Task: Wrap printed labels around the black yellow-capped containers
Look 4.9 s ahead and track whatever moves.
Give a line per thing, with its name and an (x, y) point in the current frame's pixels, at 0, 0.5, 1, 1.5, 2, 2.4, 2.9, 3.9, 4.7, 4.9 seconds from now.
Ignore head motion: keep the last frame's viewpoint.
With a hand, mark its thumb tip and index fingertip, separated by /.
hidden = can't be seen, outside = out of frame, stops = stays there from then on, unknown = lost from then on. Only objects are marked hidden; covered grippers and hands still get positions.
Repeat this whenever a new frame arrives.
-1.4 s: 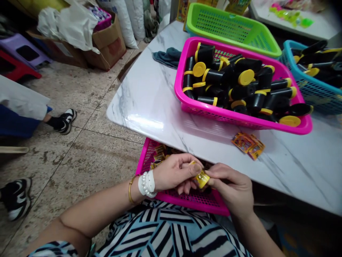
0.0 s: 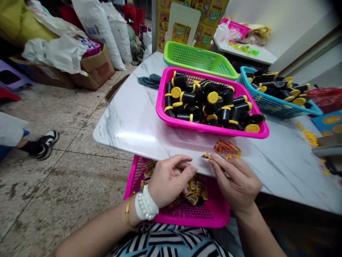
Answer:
printed yellow label sleeve: (207, 156) (196, 165) (199, 157) (191, 163) (189, 161) (178, 160) (170, 157) (167, 144) (171, 140) (164, 141)
black yellow-capped container: hidden hidden hidden hidden hidden hidden hidden (180, 114) (192, 150) (184, 152)
left hand: (197, 168)/(194, 164) (198, 158)/(186, 173) (197, 154)/(189, 165) (183, 167)/(187, 165) (174, 164)/(176, 162) (182, 168)/(180, 166) (169, 153)/(172, 154) (165, 141)/(166, 144) (169, 138)/(170, 142) (163, 139)/(162, 143)
right hand: (212, 164)/(210, 154) (199, 158)/(199, 168) (205, 154)/(201, 151) (195, 160)/(195, 174) (194, 161)/(192, 172) (181, 164)/(182, 178) (184, 119)/(186, 116) (179, 119)/(175, 115) (191, 153)/(187, 138) (185, 154)/(181, 137)

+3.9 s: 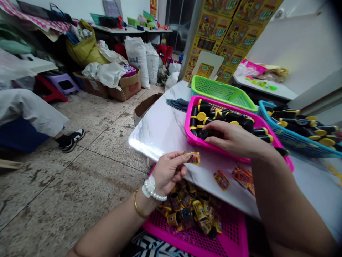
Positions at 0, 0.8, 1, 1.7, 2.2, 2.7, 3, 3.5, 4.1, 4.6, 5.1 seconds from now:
printed yellow label sleeve: (193, 158) (197, 154) (191, 155) (192, 165) (200, 168) (200, 176) (207, 187) (203, 186) (216, 201) (209, 203) (204, 207)
black yellow-capped container: (206, 133) (215, 168) (206, 168) (220, 172) (213, 170) (212, 178) (215, 190) (209, 190) (218, 202) (211, 206) (204, 209)
left hand: (192, 154)/(191, 158) (196, 152)/(195, 156) (191, 152)/(189, 156) (192, 163)/(190, 166) (199, 164)/(198, 170) (208, 181)/(207, 172) (214, 196)/(212, 182) (213, 186)/(209, 183) (227, 208)/(221, 186) (216, 201)/(208, 206) (202, 194)/(200, 211)
right hand: (205, 138)/(200, 134) (213, 171)/(211, 155) (206, 171)/(205, 154) (221, 172)/(224, 156) (213, 172)/(217, 161) (211, 183)/(219, 167) (218, 200)/(224, 180) (213, 199)/(217, 182) (222, 214)/(232, 192) (219, 215)/(216, 205) (207, 216)/(205, 211)

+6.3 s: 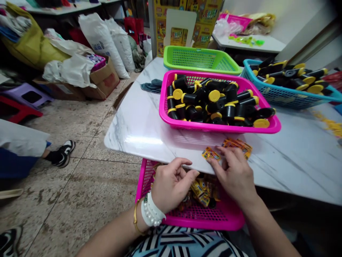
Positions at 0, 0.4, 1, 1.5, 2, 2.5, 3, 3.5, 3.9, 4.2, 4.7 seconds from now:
printed yellow label sleeve: (212, 154) (211, 152) (208, 160) (205, 161) (190, 157) (191, 151) (180, 156) (185, 155) stops
black yellow-capped container: hidden hidden hidden hidden hidden (216, 102) (206, 153) (206, 152) (201, 154) (207, 152) (204, 154)
left hand: (195, 171)/(193, 166) (208, 163)/(202, 158) (199, 162)/(199, 167) (194, 163)/(192, 164) (191, 159)/(190, 163) (189, 151)/(194, 154) (178, 153)/(177, 156) (183, 152)/(182, 154) (184, 150)/(182, 152) stops
right hand: (210, 157)/(212, 152) (212, 157)/(211, 157) (208, 158)/(208, 170) (206, 161)/(204, 168) (199, 155)/(200, 168) (210, 106)/(219, 102) (204, 157)/(201, 143) (207, 156)/(213, 141) (199, 159)/(211, 147) (205, 154)/(211, 144) (207, 151)/(209, 146)

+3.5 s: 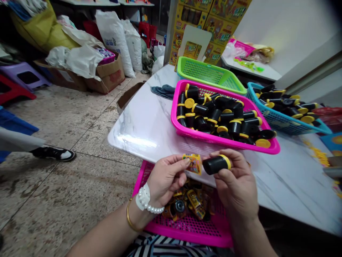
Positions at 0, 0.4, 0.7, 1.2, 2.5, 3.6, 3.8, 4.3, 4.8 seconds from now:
printed yellow label sleeve: (192, 163) (193, 161) (194, 162) (194, 162) (196, 173) (199, 176) (201, 180) (210, 184) (208, 185)
black yellow-capped container: (216, 164) (211, 165) (216, 164) (213, 165) (215, 172) (213, 179) (214, 182) (214, 186) (211, 186)
left hand: (193, 160)/(189, 162) (194, 159)/(190, 160) (193, 159)/(189, 160) (195, 160)/(190, 160) (195, 165)/(190, 172) (215, 190)/(208, 173) (214, 191)/(208, 175) (213, 180)/(210, 176) (223, 200)/(215, 183)
right hand: (219, 169)/(224, 154) (209, 170)/(222, 160) (215, 166)/(221, 157) (217, 163)/(218, 159) (211, 171)/(220, 166) (209, 189)/(221, 175) (215, 189)/(222, 176) (215, 193)/(220, 182) (218, 196)/(222, 185)

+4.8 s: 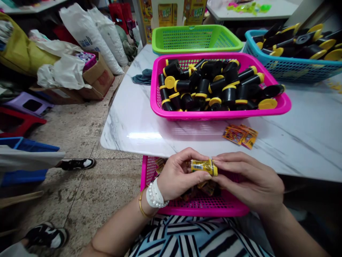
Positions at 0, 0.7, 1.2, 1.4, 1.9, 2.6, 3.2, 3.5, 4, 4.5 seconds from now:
printed yellow label sleeve: (201, 167) (186, 192) (189, 188) (196, 190) (195, 190) (198, 181) hidden hidden hidden hidden
black yellow-capped container: (205, 168) (188, 193) (192, 189) (198, 191) (196, 192) (203, 184) hidden hidden hidden hidden
printed yellow label sleeve: hidden hidden hidden hidden hidden hidden (224, 135) (207, 143) (206, 141) (204, 142)
left hand: (216, 180)/(208, 164) (185, 193)/(186, 191) (193, 188)/(193, 183) (193, 186)/(197, 185) (194, 180)/(196, 185) (200, 184)/(191, 166) (205, 166)/(204, 161) (204, 143)/(207, 148) (201, 144)/(201, 150) (197, 141)/(196, 145)
right hand: (215, 175)/(214, 165) (196, 199)/(194, 185) (198, 192)/(195, 181) (203, 196)/(203, 190) (204, 195)/(201, 193) (218, 187)/(215, 169) (229, 142)/(228, 139) (212, 150)/(211, 145) (212, 138)/(214, 129) (208, 139)/(209, 138)

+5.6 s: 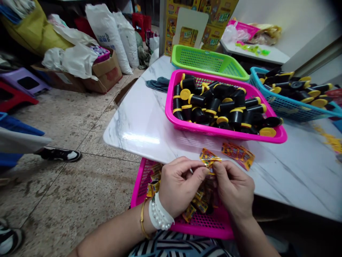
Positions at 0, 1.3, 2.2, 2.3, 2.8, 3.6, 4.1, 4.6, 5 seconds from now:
printed yellow label sleeve: (211, 166) (204, 149) (207, 153) (207, 154) (197, 176) (194, 197) (193, 203) (191, 196) (183, 193)
black yellow-capped container: hidden (246, 142) (223, 156) (222, 159) (206, 179) (196, 200) (195, 206) (191, 199) (184, 196)
left hand: (208, 169)/(209, 168) (202, 145)/(198, 151) (208, 146)/(203, 153) (207, 148)/(203, 154) (208, 184)/(202, 172) (201, 202)/(200, 188) (200, 199)/(194, 203) (196, 193)/(194, 201) (191, 189)/(185, 196)
right hand: (214, 163)/(214, 177) (244, 144)/(254, 128) (219, 162)/(226, 151) (218, 163)/(227, 151) (210, 188)/(210, 172) (201, 214)/(202, 200) (201, 211)/(199, 206) (198, 208)/(196, 200) (202, 205)/(197, 197)

